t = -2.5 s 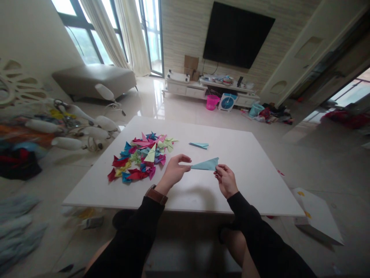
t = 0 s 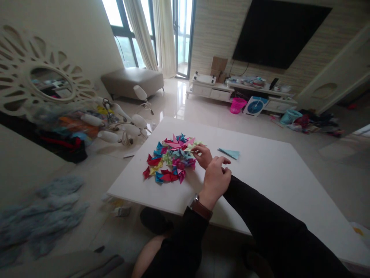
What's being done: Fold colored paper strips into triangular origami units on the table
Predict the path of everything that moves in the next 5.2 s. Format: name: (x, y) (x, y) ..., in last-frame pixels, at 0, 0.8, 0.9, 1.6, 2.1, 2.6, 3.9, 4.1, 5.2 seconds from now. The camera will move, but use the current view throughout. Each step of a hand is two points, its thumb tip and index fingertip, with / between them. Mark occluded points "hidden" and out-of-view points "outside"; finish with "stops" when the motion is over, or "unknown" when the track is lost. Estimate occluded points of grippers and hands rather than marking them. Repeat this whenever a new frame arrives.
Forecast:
light green folded paper plane: (190, 149) (251, 182) (253, 182) (254, 183) (254, 175) (254, 173) (252, 171) (254, 173) (261, 174)
left hand: (225, 170)/(231, 165) (246, 193)/(246, 183) (249, 194)/(248, 184) (260, 194)/(252, 186) (261, 192)/(248, 180) (262, 188)/(255, 186) (264, 190)/(247, 182) (263, 189)/(249, 179) (267, 193)/(257, 188)
right hand: (193, 152)/(191, 153) (267, 183)/(268, 186) (271, 182)/(271, 185) (265, 184)/(263, 181) (257, 187)/(258, 180) (261, 185)/(265, 181) (260, 186)/(258, 183) (261, 186)/(260, 184) (262, 188)/(263, 184)

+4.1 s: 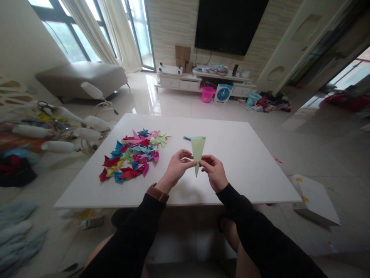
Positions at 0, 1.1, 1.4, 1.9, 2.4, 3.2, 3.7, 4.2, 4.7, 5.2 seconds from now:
light green folded paper plane: (198, 151) (202, 150) (204, 149) (201, 151) (201, 149) (208, 147) (204, 155) (200, 158) (200, 140) (197, 139)
left hand: (199, 163)/(192, 157) (202, 165)/(198, 163) (203, 166)/(197, 160) (199, 161)/(197, 157) (199, 163)/(196, 159) (202, 162)/(197, 159) (197, 168)/(193, 166) (182, 165)/(180, 161) (180, 168)/(182, 165) (179, 167)/(181, 163)
right hand: (199, 160)/(201, 159) (198, 161)/(202, 158) (200, 160)/(204, 157) (203, 157)/(209, 154) (199, 160)/(202, 160) (202, 160)/(201, 160) (205, 156)/(209, 155) (206, 157)/(210, 156) (203, 140)/(208, 140) (204, 141)/(205, 139)

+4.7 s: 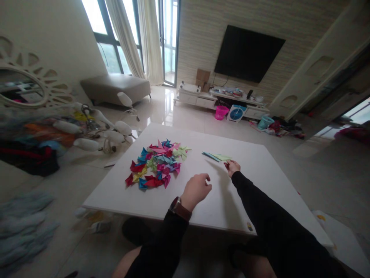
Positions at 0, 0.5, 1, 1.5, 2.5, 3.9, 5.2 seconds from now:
pink folded paper plane: (157, 150) (157, 150) (157, 150) (155, 149) (228, 184) (229, 189) (229, 187)
left hand: (210, 186)/(211, 183) (210, 184)/(210, 181) (199, 163)/(202, 160) (185, 158)/(187, 155) (235, 186)/(228, 179) (237, 184)/(229, 179) (232, 182)/(226, 184)
right hand: (225, 159)/(230, 160) (224, 159)/(226, 158) (167, 150)/(167, 151) (153, 154)/(152, 151) (233, 182)/(235, 172) (238, 180)/(236, 182) (236, 182)/(236, 182)

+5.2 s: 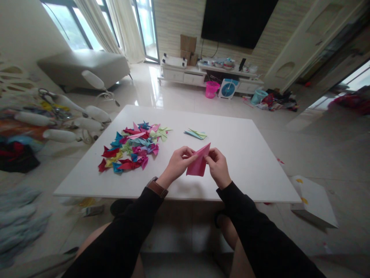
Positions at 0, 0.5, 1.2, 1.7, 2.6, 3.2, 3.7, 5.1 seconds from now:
pink folded paper plane: (198, 161) (207, 160) (213, 142) (208, 142) (210, 150) (208, 149) stops
left hand: (198, 155)/(193, 158) (191, 154)/(190, 152) (190, 153)/(195, 146) (202, 159)/(200, 158) (195, 155)/(192, 153) (192, 153)/(189, 151) (191, 153)/(188, 151) (182, 147)/(180, 145)
right hand: (204, 155)/(205, 155) (208, 152)/(210, 150) (205, 152)/(207, 153) (202, 155)/(204, 155) (209, 150)/(212, 152) (208, 152)/(212, 152) (210, 151)/(213, 152) (212, 149)/(214, 151)

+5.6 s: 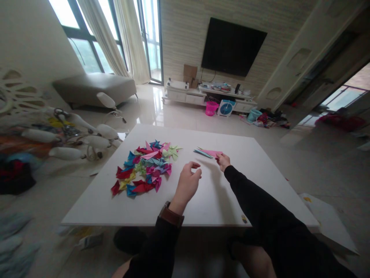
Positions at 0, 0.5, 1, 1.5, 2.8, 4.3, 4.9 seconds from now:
light blue folded paper plane: (204, 154) (204, 154) (199, 153) hidden (198, 152) (191, 150) (178, 149)
pink folded paper plane: (212, 154) (203, 150) (200, 151) hidden (202, 154) (204, 156) (205, 156)
right hand: (214, 152)/(217, 154) (204, 154)/(205, 149) (204, 155)/(203, 152) unknown

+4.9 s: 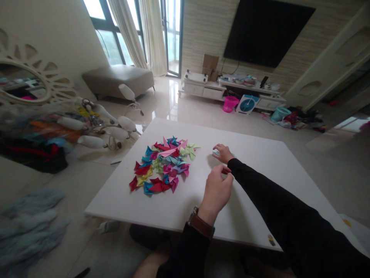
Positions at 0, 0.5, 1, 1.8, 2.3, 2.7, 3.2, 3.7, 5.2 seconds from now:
dark pink folded paper plane: (168, 153) (164, 155) (160, 149) (196, 153) (288, 204) (306, 200) (300, 201) (303, 200) (298, 198)
left hand: (229, 176)/(232, 173) (220, 171)/(224, 167) (215, 171)/(219, 168) (212, 170)/(214, 167) (256, 201)/(255, 201) (273, 201)/(260, 197) (266, 200)/(254, 195) (259, 196)/(251, 192) (259, 196)/(250, 191)
right hand: (213, 153)/(212, 151) (168, 161)/(169, 161) (166, 153)/(164, 151) (203, 152)/(208, 151) (266, 190)/(270, 189) (259, 194)/(260, 195) (257, 194)/(255, 196) (255, 195)/(251, 196) (257, 195)/(255, 194)

